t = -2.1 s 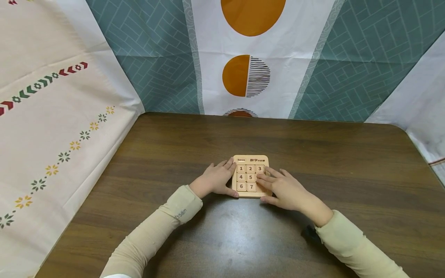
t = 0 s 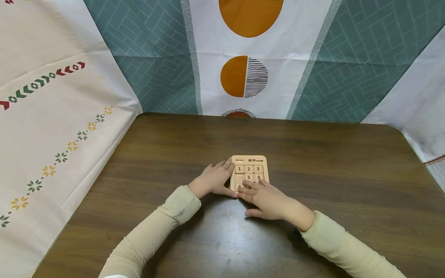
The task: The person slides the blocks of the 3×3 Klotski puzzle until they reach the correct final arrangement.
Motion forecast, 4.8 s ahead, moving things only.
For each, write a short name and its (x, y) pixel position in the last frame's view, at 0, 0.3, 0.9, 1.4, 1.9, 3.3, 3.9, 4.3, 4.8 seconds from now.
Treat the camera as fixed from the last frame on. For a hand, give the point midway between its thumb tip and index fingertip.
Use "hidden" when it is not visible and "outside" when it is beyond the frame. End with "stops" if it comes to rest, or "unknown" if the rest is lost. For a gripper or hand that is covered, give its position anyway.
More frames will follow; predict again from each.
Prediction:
wooden tile number 8: (259, 177) (259, 177) (259, 177) (259, 177) (259, 177) (259, 178) (260, 187) (259, 187) hidden
wooden tile number 7: hidden hidden hidden hidden (260, 186) (249, 187) stops
wooden tile number 6: (250, 187) (250, 187) (249, 182) (249, 179) (249, 177) (249, 177) (249, 177) (249, 177) (255, 178)
wooden tile number 5: (249, 177) (249, 177) (240, 177) stops
right hand: (239, 203) (247, 191) (240, 192) (247, 192) (257, 196) (260, 193) (262, 202) (254, 189) (251, 188)

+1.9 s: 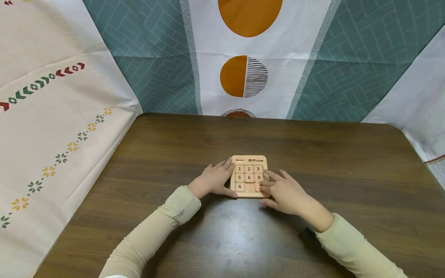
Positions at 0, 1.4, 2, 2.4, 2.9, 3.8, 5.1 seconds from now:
wooden tile number 8: (259, 177) (259, 179) (260, 188) (259, 187) hidden hidden hidden
wooden tile number 7: (259, 187) (248, 188) stops
right hand: (257, 196) (260, 193) (262, 203) (254, 189) (251, 188) (240, 190) (242, 193)

